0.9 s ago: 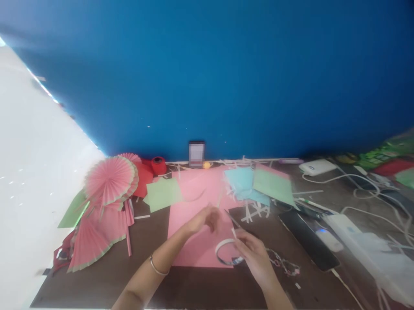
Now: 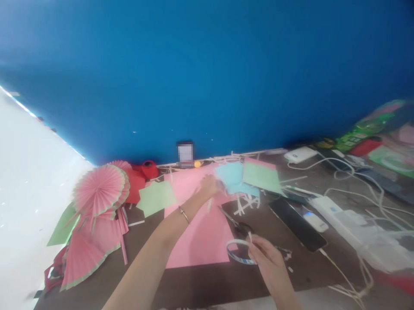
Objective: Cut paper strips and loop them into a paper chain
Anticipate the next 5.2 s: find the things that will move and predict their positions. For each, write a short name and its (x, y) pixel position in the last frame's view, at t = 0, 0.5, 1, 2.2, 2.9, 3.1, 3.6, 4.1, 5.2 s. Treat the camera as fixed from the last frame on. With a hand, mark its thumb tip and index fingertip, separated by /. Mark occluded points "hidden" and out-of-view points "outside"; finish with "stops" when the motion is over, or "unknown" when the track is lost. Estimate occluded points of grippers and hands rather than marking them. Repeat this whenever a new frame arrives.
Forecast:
thin roll of white double-sided tape: (241, 252) (247, 257) (227, 241) (183, 204) (183, 206) (184, 206) (182, 206) (185, 204) (180, 204)
narrow light green paper strip: (210, 204) (205, 200) (197, 201) (171, 193) (172, 194) (173, 194) (173, 194) (173, 194) (168, 195)
left hand: (221, 186)/(216, 184) (223, 186)/(219, 184) (194, 186)/(193, 186) (175, 195)/(176, 194) (175, 195)/(176, 194) (175, 195)/(176, 194) (173, 193)/(176, 194) (174, 192)/(177, 193) (165, 191)/(176, 189)
right hand: (249, 243)/(246, 243) (255, 247)/(252, 248) (231, 230)/(230, 229) (179, 194)/(182, 196) (179, 194)/(182, 197) (180, 194)/(183, 197) (178, 195)/(181, 197) (180, 195)/(182, 198) (179, 199)/(176, 200)

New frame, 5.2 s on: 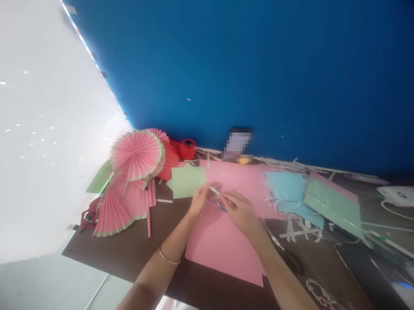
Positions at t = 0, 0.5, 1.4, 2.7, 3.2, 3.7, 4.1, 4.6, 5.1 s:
thin roll of white double-sided tape: (222, 204) hidden hidden hidden hidden (227, 204) (224, 204) (232, 208) (224, 202)
left hand: (208, 183)/(217, 182) (206, 182)/(216, 187) (207, 182)/(215, 187) (207, 182)/(213, 188) (206, 181)/(213, 186) (212, 184)/(218, 187) (220, 193)/(221, 189) (221, 193)/(223, 199) (220, 190)/(224, 198)
right hand: (223, 197)/(217, 196) (228, 201)/(213, 189) (230, 203)/(216, 191) (234, 199)/(220, 192) (232, 198)/(217, 191) (227, 197)/(216, 190) (226, 196)/(218, 196) (229, 197)/(222, 197) (231, 201)/(222, 198)

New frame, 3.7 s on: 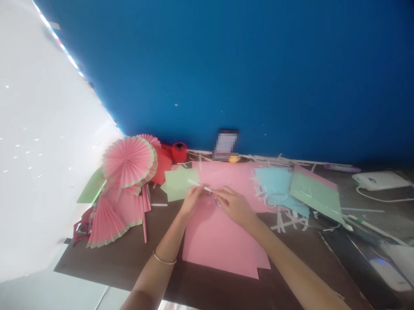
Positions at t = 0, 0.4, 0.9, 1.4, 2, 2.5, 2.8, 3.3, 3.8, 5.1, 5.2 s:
thin roll of white double-sided tape: (219, 202) (217, 202) (223, 205) (216, 200) (217, 203) (220, 211) (219, 211) (214, 215) (218, 219) stops
narrow light green paper strip: (203, 187) (203, 188) (205, 188) (212, 194) (208, 189) (212, 189) (214, 187) (207, 190) (205, 188) (202, 186) (204, 185)
left hand: (203, 184)/(210, 186) (211, 192)/(213, 188) (213, 192)/(215, 198) (212, 190)/(216, 197) (210, 188)/(216, 193) (216, 196)/(214, 190) (213, 190)/(210, 185) (209, 187)/(213, 196) (208, 185)/(212, 193) (211, 188)/(211, 186) (210, 186)/(210, 184)
right hand: (219, 196)/(208, 190) (218, 195)/(210, 195) (220, 195)/(214, 196) (223, 199)/(214, 197) (220, 200)/(213, 199) (218, 191)/(215, 194) (218, 191)/(215, 191) (213, 197)/(209, 196) (214, 203)/(211, 205) (212, 203)/(211, 200) (214, 200)/(212, 198)

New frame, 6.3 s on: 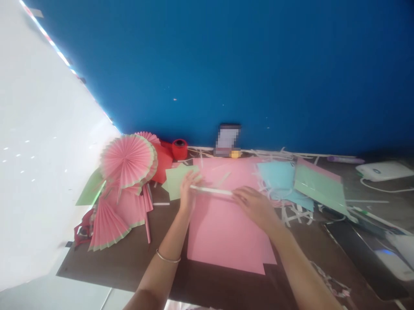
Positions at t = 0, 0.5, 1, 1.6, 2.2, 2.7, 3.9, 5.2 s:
thin roll of white double-sided tape: hidden hidden hidden hidden (237, 196) (234, 195) (227, 199) (238, 205)
narrow light green paper strip: (212, 190) (218, 206) (219, 205) (218, 200) (217, 196) (213, 197) (203, 202) (210, 202)
left hand: (195, 177)/(196, 172) (226, 202)/(229, 200) (224, 198)/(225, 206) (222, 194)/(222, 198) (218, 193)/(220, 196) (214, 192)/(217, 195) (205, 185)/(208, 185) (227, 204)/(228, 196)
right hand: (235, 194)/(231, 195) (232, 199)/(226, 202) (231, 198)/(220, 193) (231, 199)/(224, 200) (229, 200)/(221, 197) (228, 202)/(220, 195) (219, 202)/(212, 198) (233, 198)/(229, 201)

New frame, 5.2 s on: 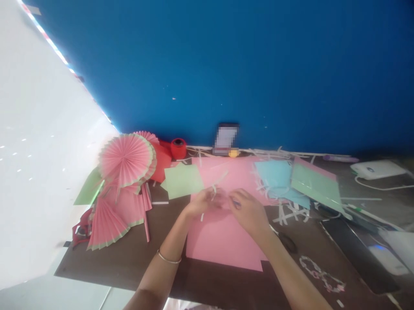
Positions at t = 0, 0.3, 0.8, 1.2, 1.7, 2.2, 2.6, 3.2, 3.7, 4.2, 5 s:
thin roll of white double-sided tape: (236, 203) (237, 204) (240, 198) hidden hidden hidden hidden (240, 202) (241, 208) (236, 204) (246, 195)
narrow light green paper strip: (208, 201) (212, 201) (222, 199) (224, 199) (221, 196) (216, 198) (219, 196) (223, 197) (220, 199) stops
left hand: (225, 202)/(226, 195) (221, 198)/(225, 202) (223, 201)/(232, 200) (223, 201)/(231, 200) (222, 192)/(220, 202) (223, 191)/(221, 201) (223, 192)/(228, 197) (226, 197)/(228, 201) (228, 201)/(227, 205) (228, 202)/(229, 204) (222, 198)/(224, 202)

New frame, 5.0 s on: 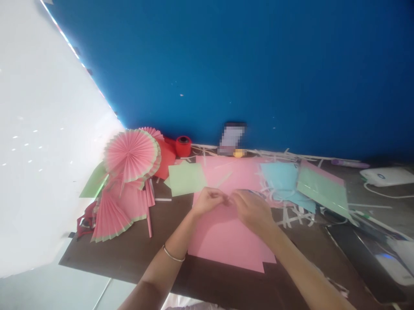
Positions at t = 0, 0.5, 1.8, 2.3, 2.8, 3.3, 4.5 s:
thin roll of white double-sided tape: (252, 196) (273, 217) (271, 229) hidden hidden hidden (236, 209)
narrow light green paper strip: (226, 201) (212, 203) (220, 192) (220, 200) hidden hidden hidden
left hand: (227, 198)/(228, 202) (214, 185)/(214, 179) (222, 198)/(221, 195) (222, 204)/(222, 199) (220, 203)/(220, 198) (221, 203)/(220, 197) (230, 186)/(235, 189)
right hand: (240, 199)/(234, 200) (280, 208)/(279, 205) (265, 217)/(258, 218) (232, 201)/(224, 196) (227, 200)/(223, 198) (224, 197)/(222, 197) (233, 197)/(232, 196)

